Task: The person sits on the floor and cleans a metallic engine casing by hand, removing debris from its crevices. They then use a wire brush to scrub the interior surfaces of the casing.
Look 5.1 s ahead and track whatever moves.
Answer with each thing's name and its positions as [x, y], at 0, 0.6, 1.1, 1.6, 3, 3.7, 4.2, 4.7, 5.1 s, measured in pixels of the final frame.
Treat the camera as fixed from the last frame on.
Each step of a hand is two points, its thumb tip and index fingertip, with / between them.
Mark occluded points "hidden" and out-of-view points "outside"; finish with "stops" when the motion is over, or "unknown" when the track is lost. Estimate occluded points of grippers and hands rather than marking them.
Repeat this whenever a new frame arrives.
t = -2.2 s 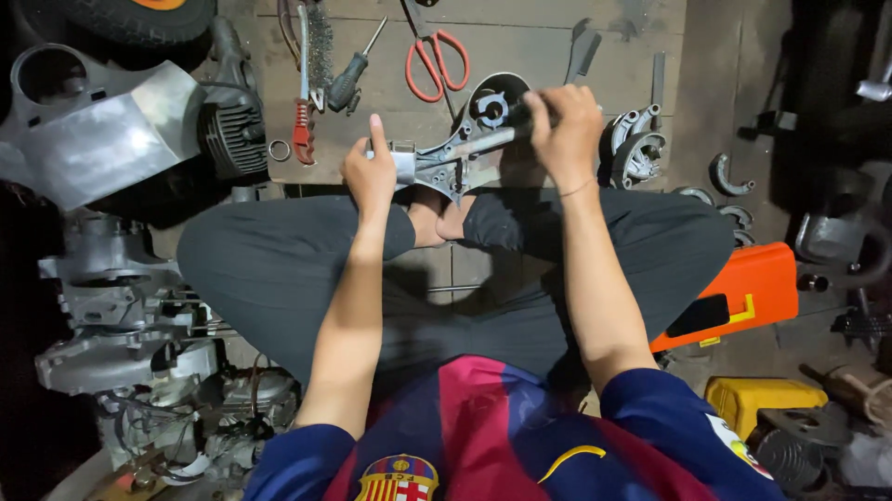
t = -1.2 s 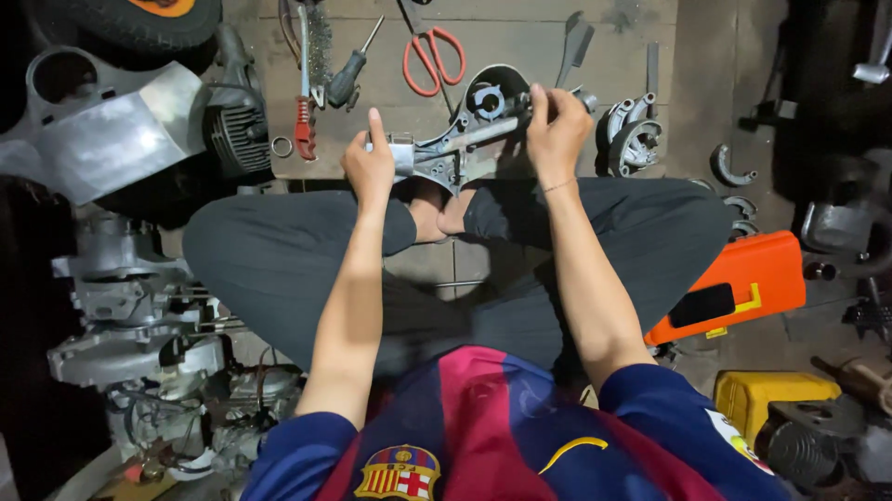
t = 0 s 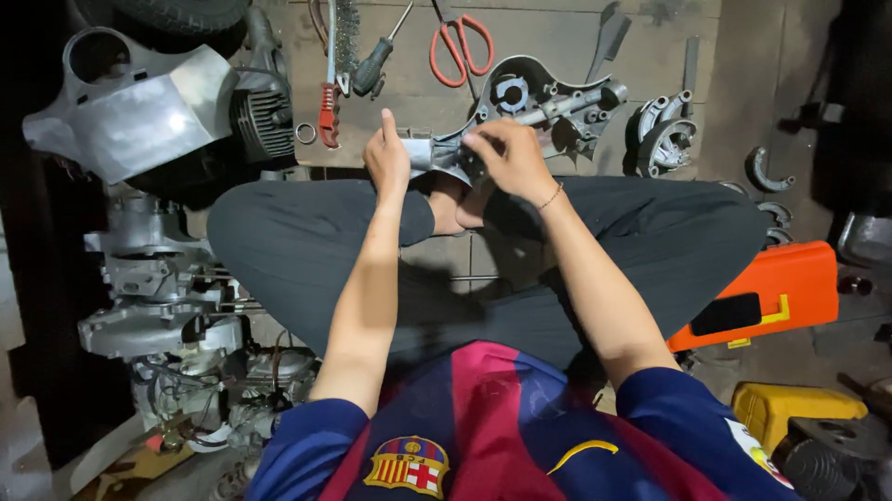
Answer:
silver metal engine casing: [505, 120] [510, 126] [517, 127] [516, 126] [520, 100] [519, 101] [509, 122] [512, 138] [509, 141]
small thin cleaning brush: [460, 150] [505, 123] [667, 73] [633, 62] [653, 39] [625, 59] [626, 63] [600, 87] [593, 89]
left hand: [386, 115]/[401, 132] [415, 116]/[416, 114] [417, 121]/[411, 131] [409, 122]/[419, 128] [396, 115]/[401, 129] [395, 117]/[405, 126] [398, 100]/[400, 115] [406, 116]/[404, 131] [396, 116]/[399, 134]
right hand: [467, 137]/[467, 138] [535, 85]/[523, 104] [717, 70]/[679, 78] [659, 63]/[643, 63] [682, 62]/[669, 47] [657, 66]/[643, 59] [651, 68]/[636, 65] [626, 80]/[612, 87] [617, 83]/[607, 89]

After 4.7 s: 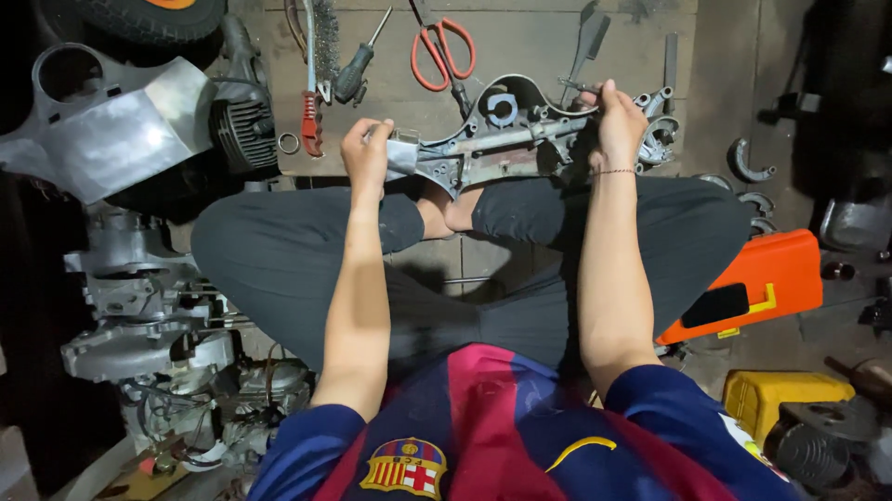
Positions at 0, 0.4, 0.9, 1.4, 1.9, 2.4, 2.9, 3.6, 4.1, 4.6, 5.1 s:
silver metal engine casing: [496, 141] [493, 144] [464, 138] [464, 134] [463, 134] [457, 133] [457, 131] [459, 132] [459, 132] [461, 139] [459, 132]
small thin cleaning brush: [581, 88] [575, 90] [554, 80] [580, 74] [511, 158] [493, 125] [477, 133] [478, 137] [501, 132] [478, 137] [522, 129]
left hand: [388, 123]/[387, 137] [378, 122]/[382, 140] [339, 110]/[348, 141] [326, 104]/[344, 156] [326, 105]/[350, 151] [324, 106]/[346, 155] [324, 105]/[344, 154] [331, 108]/[343, 130] [327, 109]/[346, 155] [335, 104]/[342, 152] [325, 108]/[338, 157]
right hand: [607, 80]/[593, 87] [598, 83]/[589, 90] [576, 80]/[563, 80] [606, 76]/[591, 81] [515, 143]/[516, 151] [509, 132]/[501, 125] [483, 151]/[504, 154] [488, 159]/[494, 142] [512, 137]/[515, 137] [489, 154]/[495, 150] [541, 131]/[543, 135]

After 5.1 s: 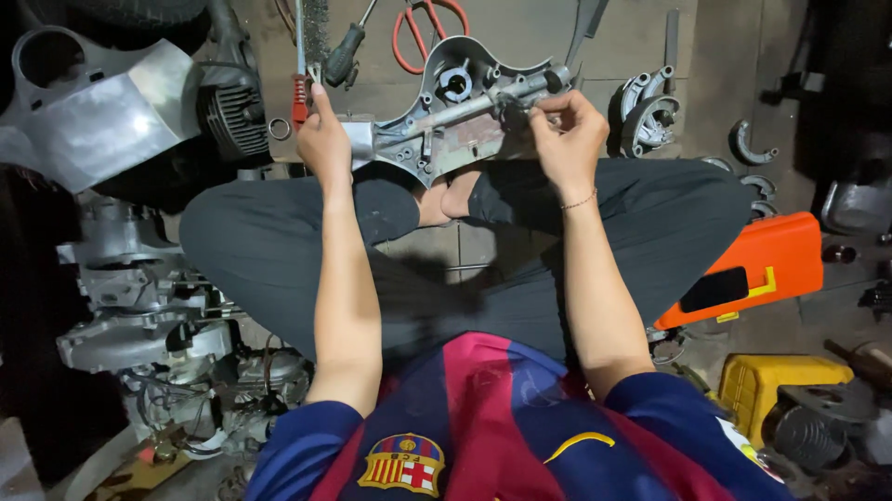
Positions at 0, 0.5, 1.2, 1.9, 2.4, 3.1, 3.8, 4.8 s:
small thin cleaning brush: [519, 107] [521, 108] [531, 96] [496, 106] [483, 103] [459, 80] [478, 87] [463, 117]
left hand: [316, 89]/[330, 141] [315, 90]/[338, 140] [322, 90]/[337, 117] [323, 90]/[338, 118] [325, 89]/[339, 115] [325, 87]/[337, 114] [325, 90]/[333, 116] [324, 94]/[337, 122]
right hand: [538, 109]/[541, 113] [537, 109]/[540, 114] [547, 98]/[549, 92] [511, 107]/[514, 103] [491, 103]/[498, 95] [466, 85]/[467, 70] [478, 109]/[481, 100] [467, 135]/[474, 126]

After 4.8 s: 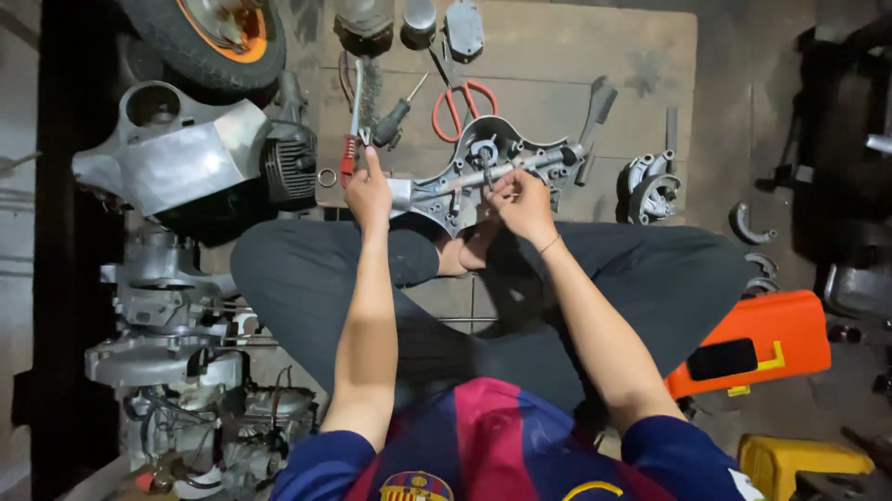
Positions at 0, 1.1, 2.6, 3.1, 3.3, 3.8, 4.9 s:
small thin cleaning brush: [489, 180] [490, 172] [488, 170] [496, 157] [508, 162] [510, 175] [602, 151]
right hand: [492, 195]/[498, 188] [492, 184]/[503, 174] [491, 180]/[500, 169] [505, 174]/[510, 167] [518, 170]/[519, 162] [511, 183]/[506, 175] [604, 157]/[611, 150]

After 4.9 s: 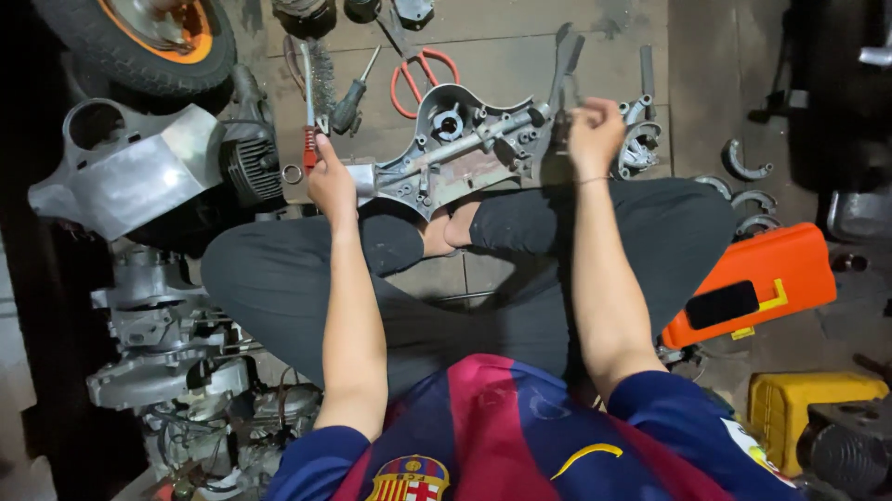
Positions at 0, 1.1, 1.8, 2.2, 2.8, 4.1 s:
silver metal engine casing: [449, 150] [449, 154] [464, 131] [467, 150] [474, 163] [456, 159]
small thin cleaning brush: [573, 104] hidden hidden hidden [530, 124] hidden
left hand: [322, 137]/[340, 160] [325, 140]/[342, 160] [304, 140]/[350, 154] [326, 142]/[378, 166] [358, 157]/[378, 189] [330, 135]/[369, 157]
right hand: [576, 111]/[582, 102] [564, 109]/[557, 115] [590, 87]/[570, 108] [585, 90]/[573, 123] [554, 122]/[556, 143] [553, 103]/[558, 141]

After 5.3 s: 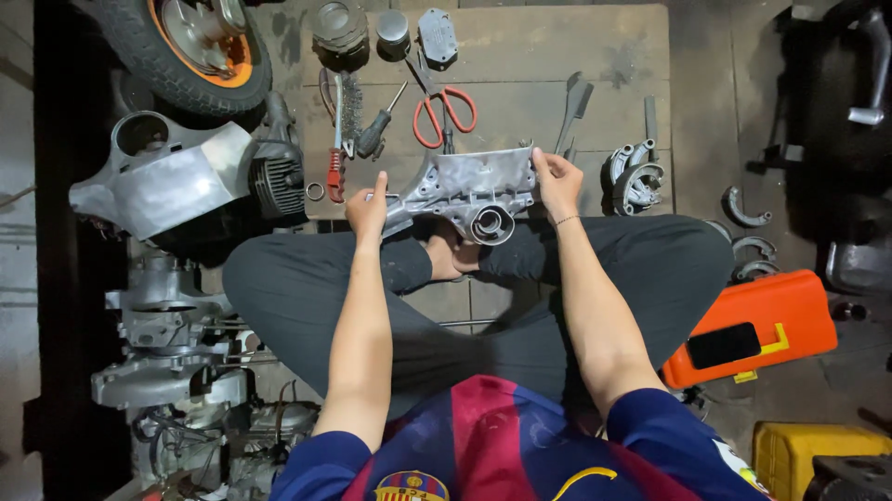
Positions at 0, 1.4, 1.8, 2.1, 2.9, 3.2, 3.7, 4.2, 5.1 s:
red-handled wire brush: [339, 136] [339, 136] [339, 136] [341, 136] [335, 136] [339, 137] [335, 136] [483, 119] [578, 139]
left hand: [388, 174]/[385, 193] [387, 165]/[381, 174] [384, 168]/[376, 171] [351, 174]/[339, 171] [339, 176]/[334, 176] [344, 178]/[342, 180] [335, 166]/[334, 169] [447, 184]/[457, 174] [514, 235]/[481, 185]
right hand: [533, 150]/[535, 156] [531, 154]/[536, 152] [535, 155]/[540, 152] [542, 155]/[546, 154] [537, 158]/[542, 157] [536, 161]/[541, 158] [537, 153]/[545, 147] [485, 169]/[493, 152] [547, 151]/[542, 159]

